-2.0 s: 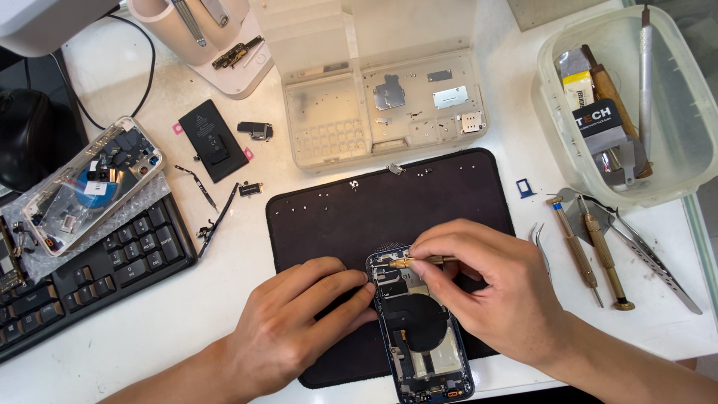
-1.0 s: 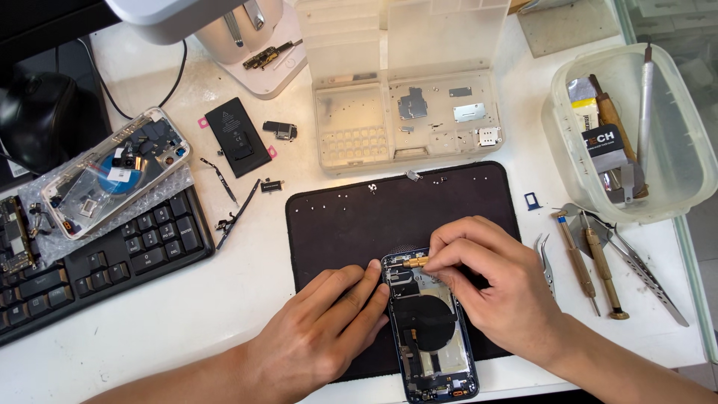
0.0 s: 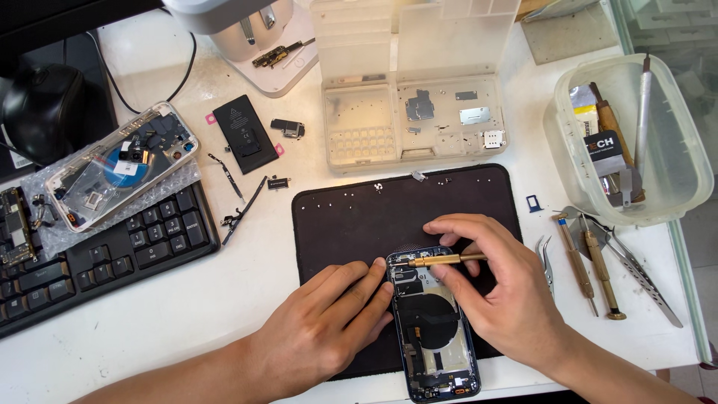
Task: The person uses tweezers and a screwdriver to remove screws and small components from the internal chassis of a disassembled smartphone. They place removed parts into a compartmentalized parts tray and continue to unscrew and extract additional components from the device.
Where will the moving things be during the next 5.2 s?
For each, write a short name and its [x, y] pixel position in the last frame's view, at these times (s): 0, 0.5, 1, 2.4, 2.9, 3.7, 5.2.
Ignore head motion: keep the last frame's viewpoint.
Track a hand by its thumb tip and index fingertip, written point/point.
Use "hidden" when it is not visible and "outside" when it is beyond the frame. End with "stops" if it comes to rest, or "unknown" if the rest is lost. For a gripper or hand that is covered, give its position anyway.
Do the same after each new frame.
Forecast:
gold screwdriver with red cap: [445, 259] [444, 260] [444, 265] [453, 263] [543, 228] [494, 278] [549, 275]
left hand: [385, 320]/[388, 285] [387, 321]/[387, 286] [384, 318]/[387, 288] [404, 281]/[400, 268] [419, 209]/[427, 188] [394, 384]/[408, 356] [409, 375]/[448, 396]
right hand: [435, 270]/[430, 228] [432, 267]/[433, 235] [435, 275]/[434, 256] [453, 271]/[449, 252] [534, 232]/[547, 206] [476, 273]/[488, 253] [524, 299]/[533, 274]

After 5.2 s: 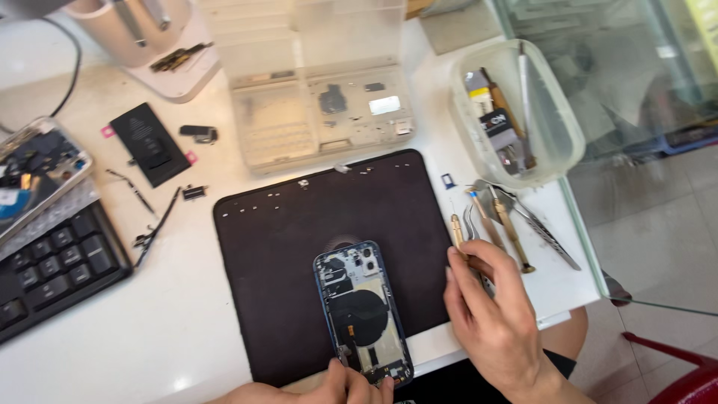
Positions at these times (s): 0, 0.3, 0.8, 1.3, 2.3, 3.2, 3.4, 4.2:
opened blue smartphone chassis: [361, 318] [373, 302] [393, 307] [399, 289] stops
gold screwdriver with red cap: [462, 247] [477, 239] stops
brass screwdriver with brass cap: [508, 227] [508, 227] [533, 236] [397, 305] [383, 308] [380, 307] stops
curved metal tweezers: [471, 230] [494, 252] stops
left hand: [355, 365]/[391, 377] [402, 361]/[433, 339] [330, 331]/[378, 239] [349, 339]/[352, 253] [346, 341]/[349, 251] [347, 342]/[350, 252] [346, 342]/[348, 252] [345, 343]/[349, 259]
right hand: [449, 273]/[452, 249] [472, 275]/[472, 245] [536, 248]/[546, 242] [433, 315]/[415, 281] [387, 319]/[384, 302] [388, 322]/[379, 301] [385, 327]/[379, 304] [373, 327]/[373, 303]

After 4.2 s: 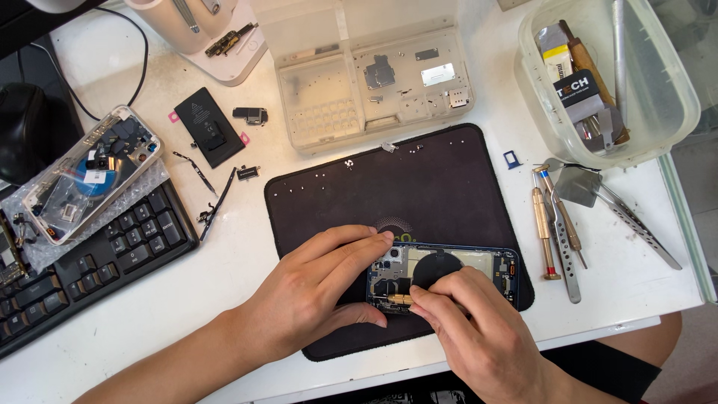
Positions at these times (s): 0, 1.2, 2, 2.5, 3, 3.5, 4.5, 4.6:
right hand: [415, 315]/[415, 290] [416, 315]/[411, 284] [419, 312]/[411, 274] [414, 316]/[417, 274] [425, 308]/[422, 286] [418, 311]/[415, 288] stops

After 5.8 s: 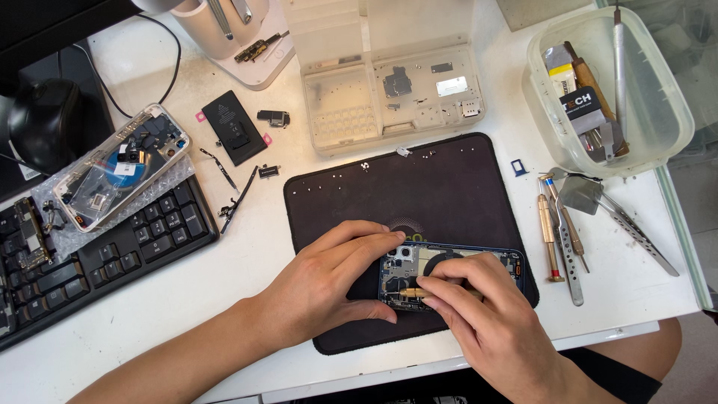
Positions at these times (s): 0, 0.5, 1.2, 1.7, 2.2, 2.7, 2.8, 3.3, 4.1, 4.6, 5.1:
opened blue smartphone chassis: [451, 279] [452, 280] [449, 280] [451, 279] [451, 279] [451, 279] [451, 279] [451, 279] [438, 302] stops
brass screwdriver with brass cap: [429, 294] [433, 293] [458, 291] [513, 266] [541, 256] [542, 256] [542, 255] [544, 254] [525, 261] [513, 246] [529, 235]
left hand: [392, 328]/[402, 241] [393, 329]/[401, 242] [410, 313]/[405, 285] [368, 257]/[358, 263] [392, 179]/[403, 159] [403, 164]/[411, 148] [405, 163]/[413, 146] [369, 199]/[402, 157] [380, 313]/[401, 221] [375, 311]/[394, 213] [375, 310]/[396, 214]
right hand: [426, 306]/[421, 279] [435, 306]/[429, 280] [462, 297]/[463, 276] [512, 274]/[515, 253] [539, 262]/[546, 239] [539, 261]/[546, 238] [540, 261]/[547, 237] [543, 260]/[549, 236] [519, 267]/[534, 231] [511, 252]/[515, 232] [537, 247]/[539, 229]

